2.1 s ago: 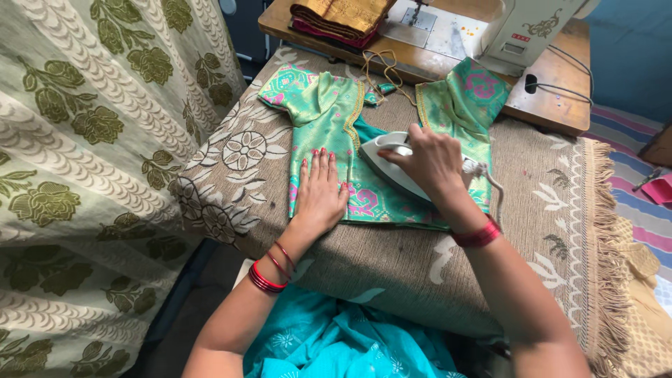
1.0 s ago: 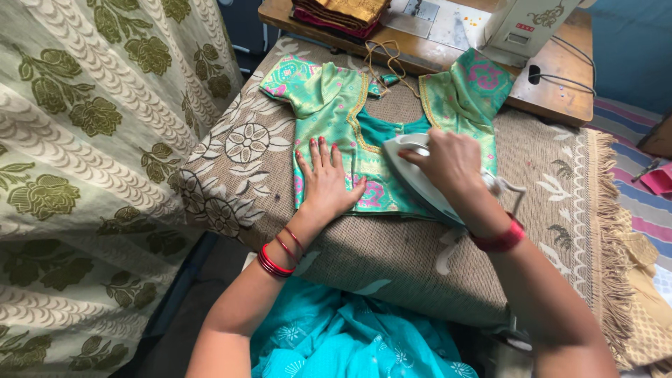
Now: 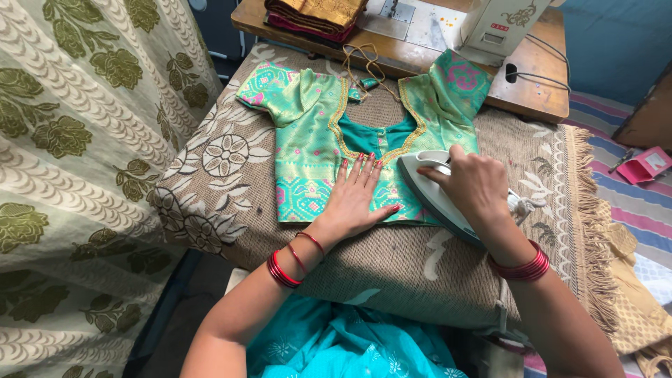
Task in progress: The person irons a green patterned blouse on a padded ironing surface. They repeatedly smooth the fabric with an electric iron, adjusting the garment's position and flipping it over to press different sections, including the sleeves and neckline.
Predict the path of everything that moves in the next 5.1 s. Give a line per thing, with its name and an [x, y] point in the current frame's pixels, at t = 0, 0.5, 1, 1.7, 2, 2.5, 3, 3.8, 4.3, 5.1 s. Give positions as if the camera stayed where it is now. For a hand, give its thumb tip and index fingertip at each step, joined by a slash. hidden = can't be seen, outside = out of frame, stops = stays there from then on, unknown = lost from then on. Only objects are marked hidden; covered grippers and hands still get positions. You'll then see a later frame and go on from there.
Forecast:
white and grey electric iron: [452, 193] [452, 142] [459, 180] [478, 209] [468, 162] [479, 177] [531, 193] [466, 175] [449, 137] [469, 172]
left hand: [395, 208]/[376, 159] [396, 208]/[375, 159] [396, 209]/[376, 158] [403, 217]/[414, 181] [406, 232]/[421, 201] [403, 232]/[426, 201] [432, 223]/[456, 203] [434, 268]/[460, 238] stops
right hand: [416, 171]/[456, 167] [420, 124]/[456, 115] [428, 168]/[467, 162] [444, 199]/[484, 187] [439, 147]/[475, 138] [449, 155]/[483, 148] [512, 159]/[553, 162] [463, 142]/[460, 129] [450, 101]/[446, 94] [456, 139]/[454, 124]

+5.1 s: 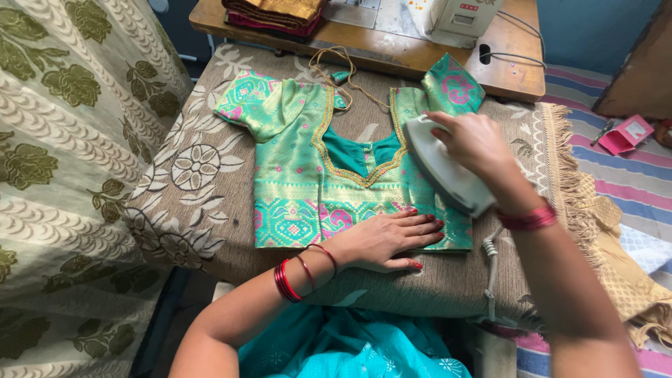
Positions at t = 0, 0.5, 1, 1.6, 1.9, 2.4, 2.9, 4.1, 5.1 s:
white and grey electric iron: [448, 164] [419, 127] [472, 168] [418, 123] [431, 139] [465, 165] [420, 131] [446, 155] [424, 146]
right hand: [432, 132]/[429, 116] [414, 90]/[414, 84] [456, 150]/[440, 130] [419, 84]/[418, 81] [418, 107]/[415, 94] [450, 144]/[435, 124] [420, 94]/[419, 90] [432, 129]/[424, 111] [416, 112]/[412, 99]

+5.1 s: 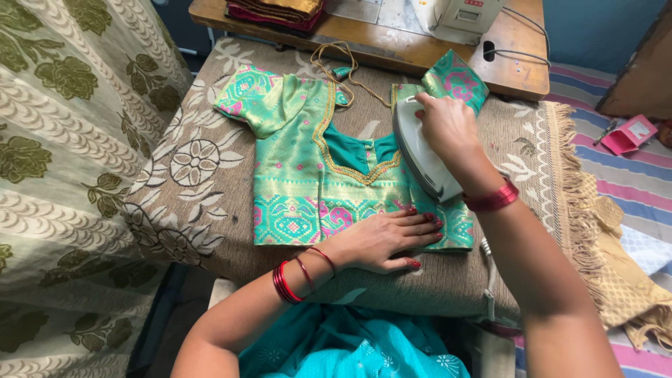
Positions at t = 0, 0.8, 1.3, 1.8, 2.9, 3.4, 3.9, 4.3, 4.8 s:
white and grey electric iron: [428, 148] [443, 158] [428, 144] [425, 129] [420, 132] [443, 158] [417, 130] [405, 119] [422, 140]
left hand: [417, 266]/[441, 234] [420, 271]/[446, 239] [417, 267]/[442, 236] [418, 269]/[442, 236] [418, 268]/[443, 235] [361, 232]/[376, 215] [283, 167]/[277, 134] [283, 135]/[283, 118] [312, 112]/[304, 74]
right hand: [421, 114]/[418, 100] [427, 142]/[411, 125] [417, 112]/[413, 97] [420, 97]/[416, 84] [417, 95]/[416, 88] [430, 134]/[419, 113] [415, 97]/[403, 80] [400, 85]/[395, 66] [417, 108]/[412, 86]

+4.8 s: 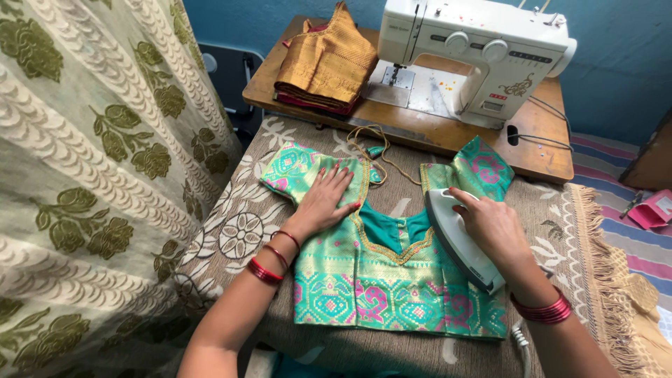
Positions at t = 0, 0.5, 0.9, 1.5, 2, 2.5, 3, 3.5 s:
white and grey electric iron: [464, 239] [445, 207] [477, 246] [445, 207] [492, 273] [377, 230] [365, 202] [371, 217]
left hand: [358, 206]/[350, 171] [355, 206]/[348, 175] [355, 207]/[349, 178] [350, 205]/[348, 178] [340, 191]/[328, 169] [303, 178]/[295, 162] [330, 168]/[324, 156] [322, 165]/[315, 161]
right hand: [458, 210]/[452, 189] [445, 181]/[433, 162] [465, 228]/[451, 205] [440, 176]/[437, 162] [480, 245]/[477, 217] [374, 198]/[374, 184] [352, 169]/[358, 165] [355, 185]/[358, 179]

